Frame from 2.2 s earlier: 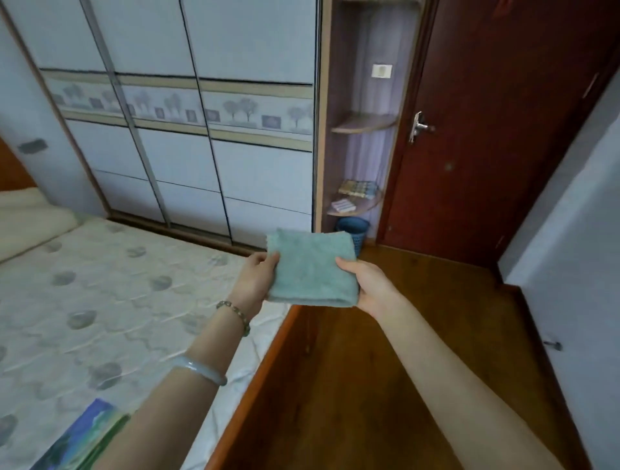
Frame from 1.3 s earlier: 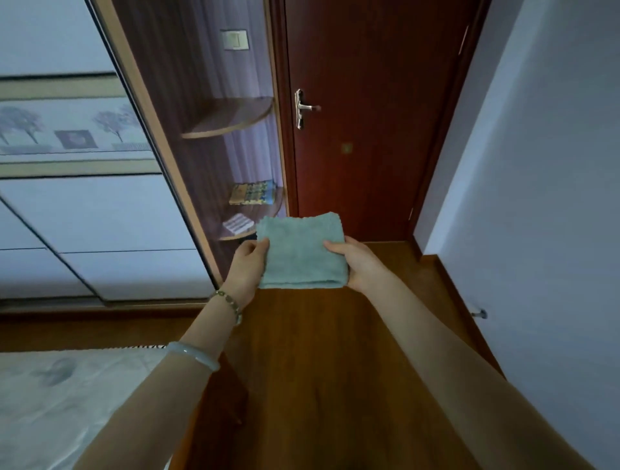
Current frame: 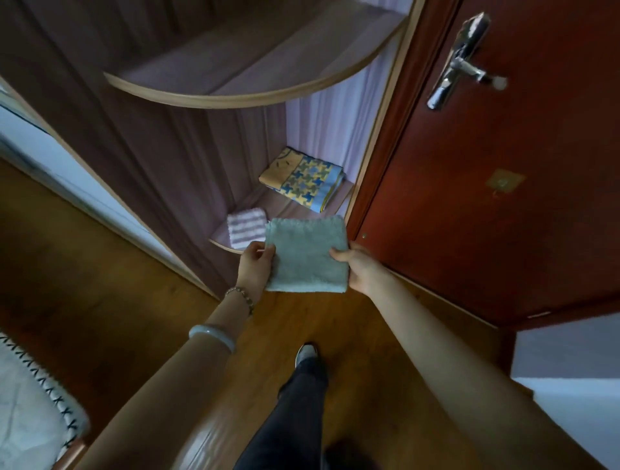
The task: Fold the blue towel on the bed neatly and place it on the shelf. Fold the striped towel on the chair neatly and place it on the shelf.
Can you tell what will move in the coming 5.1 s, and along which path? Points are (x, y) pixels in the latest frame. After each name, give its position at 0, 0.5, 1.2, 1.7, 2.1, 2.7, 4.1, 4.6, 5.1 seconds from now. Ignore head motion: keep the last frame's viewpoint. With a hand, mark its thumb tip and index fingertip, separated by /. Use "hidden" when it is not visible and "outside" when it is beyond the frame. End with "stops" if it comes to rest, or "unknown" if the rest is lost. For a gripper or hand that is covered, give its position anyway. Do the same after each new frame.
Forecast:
light blue-green towel: (307, 255) (311, 200) (305, 204) (307, 195) (307, 195) hidden hidden hidden hidden
left hand: (272, 245)/(274, 251) (282, 217)/(282, 218) (293, 219)/(283, 208) (301, 213)/(283, 207) (272, 194)/(234, 177) unknown
right hand: (325, 252)/(326, 242) (321, 213)/(320, 213) (305, 219)/(305, 206) (302, 213)/(299, 195) (272, 201)/(259, 177) outside unknown

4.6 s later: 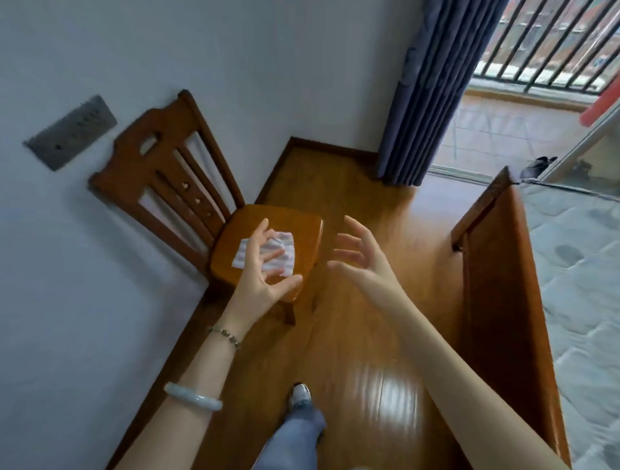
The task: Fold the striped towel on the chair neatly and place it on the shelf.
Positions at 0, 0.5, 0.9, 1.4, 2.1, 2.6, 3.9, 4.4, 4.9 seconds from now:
pink and white striped towel: (268, 254) (268, 254) (268, 254) (266, 252) (264, 246) (258, 200) (274, 259) (274, 259) (276, 264)
left hand: (302, 273)/(273, 221) (274, 213)/(249, 188) (259, 224)/(242, 199) (242, 257)/(244, 250) (236, 257)/(236, 257) (228, 193)/(226, 185) (247, 249)/(244, 248) (262, 252)/(256, 240) (268, 265)/(263, 254)
right hand: (324, 259)/(342, 218) (289, 202)/(294, 176) (279, 216)/(279, 197) (275, 269)/(278, 259) (282, 249)/(282, 246) (285, 190)/(279, 182) (297, 246)/(298, 249) (284, 251)/(288, 242) (282, 262)/(286, 253)

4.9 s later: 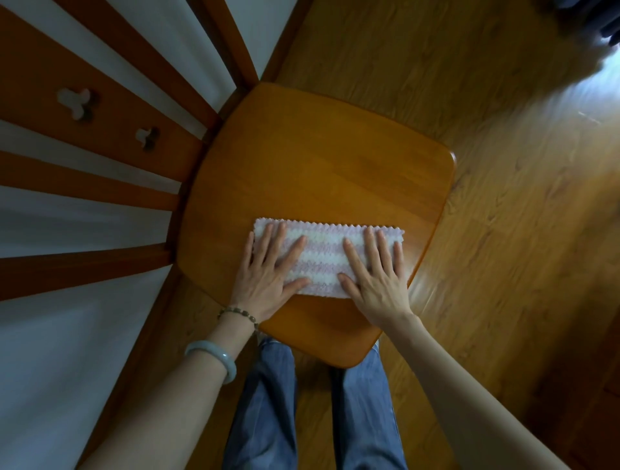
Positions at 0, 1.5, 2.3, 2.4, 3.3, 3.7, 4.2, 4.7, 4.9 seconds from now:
pink and white striped towel: (325, 260) (284, 257) (290, 255) (290, 256) (289, 272) outside hidden hidden hidden
left hand: (308, 278)/(297, 236) (269, 253)/(264, 237) (285, 273)/(277, 233) (286, 273)/(279, 232) (280, 269)/(271, 251) unknown
right hand: (342, 274)/(350, 241) (306, 269)/(307, 238) (291, 272)/(306, 232) (289, 270)/(305, 231) (316, 261)/(319, 261) unknown

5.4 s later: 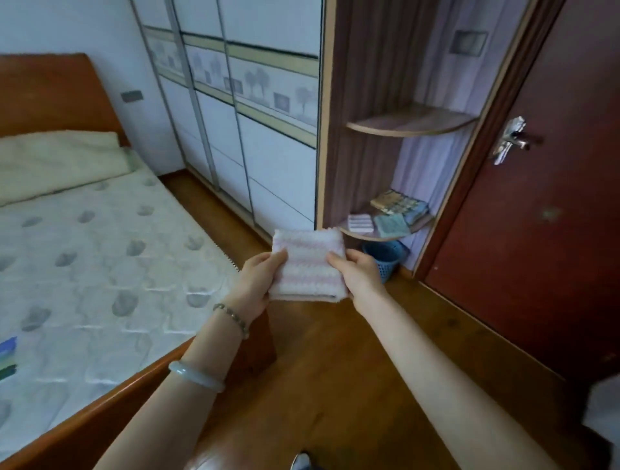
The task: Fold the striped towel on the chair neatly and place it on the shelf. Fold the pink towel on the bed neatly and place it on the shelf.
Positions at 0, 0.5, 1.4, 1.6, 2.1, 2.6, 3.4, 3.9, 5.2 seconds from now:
pink and white striped towel: (308, 265) (341, 177) (381, 145) (373, 151) (366, 182) (366, 189) (362, 173) (362, 173) hidden
left hand: (288, 251)/(291, 259) (340, 204)/(340, 214) (363, 191)/(363, 196) (358, 193)/(358, 197) (355, 211)/(354, 214) (353, 216)/(352, 221) (364, 206)/(357, 201) (341, 166)/(322, 152) (2, 273)/outside
right hand: (327, 255)/(326, 257) (367, 226)/(367, 223) (382, 201)/(383, 201) (377, 201)/(378, 202) (370, 216)/(371, 214) (371, 217)/(373, 220) (365, 208)/(368, 202) (344, 167)/(345, 149) (20, 234)/outside

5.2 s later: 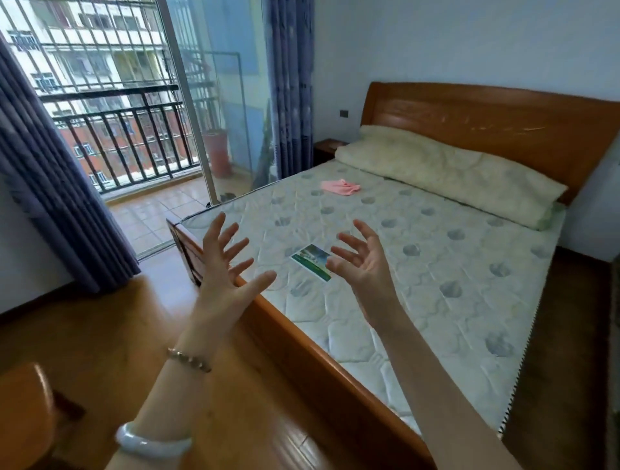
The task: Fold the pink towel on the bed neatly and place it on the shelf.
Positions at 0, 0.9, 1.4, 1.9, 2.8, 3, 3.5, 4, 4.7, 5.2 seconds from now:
left hand: (282, 275)/(228, 210) (155, 143)/(124, 122) (103, 121)/(84, 108) (110, 117)/(97, 107) (138, 97)/(138, 87) (149, 96)/(150, 87) (200, 97)/(203, 88) (238, 90)/(245, 85) (290, 101)/(299, 97) (319, 117)/(330, 116)
right hand: (326, 256)/(350, 217) (192, 140)/(203, 123) (143, 123)/(157, 111) (143, 116)/(156, 109) (165, 102)/(177, 99) (172, 101)/(184, 99) (214, 103)/(223, 100) (252, 99)/(261, 97) (290, 105)/(298, 105) (317, 120)/(324, 124)

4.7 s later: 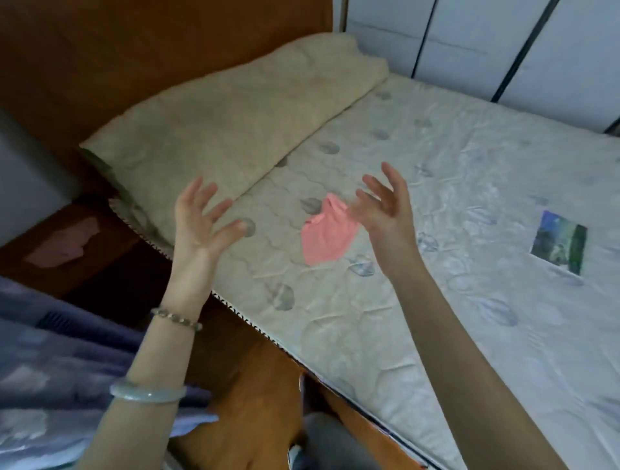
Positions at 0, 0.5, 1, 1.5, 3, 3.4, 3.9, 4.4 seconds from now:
pink towel: (328, 232) (328, 232) (328, 232) (333, 226) (346, 168) (325, 234) (316, 254) (316, 258)
left hand: (247, 223)/(204, 178) (280, 166)/(267, 139) (290, 186)/(297, 173) (308, 216)/(319, 216) (307, 140)/(312, 141) (278, 227)/(281, 228) (283, 237)/(284, 236) (289, 239)/(292, 235)
right hand: (349, 204)/(376, 167) (335, 162)/(362, 149) (326, 178)/(348, 169) (306, 238)/(319, 237) (385, 184)/(382, 178) (347, 269)/(341, 264) (342, 276)/(342, 271) (345, 276)/(344, 274)

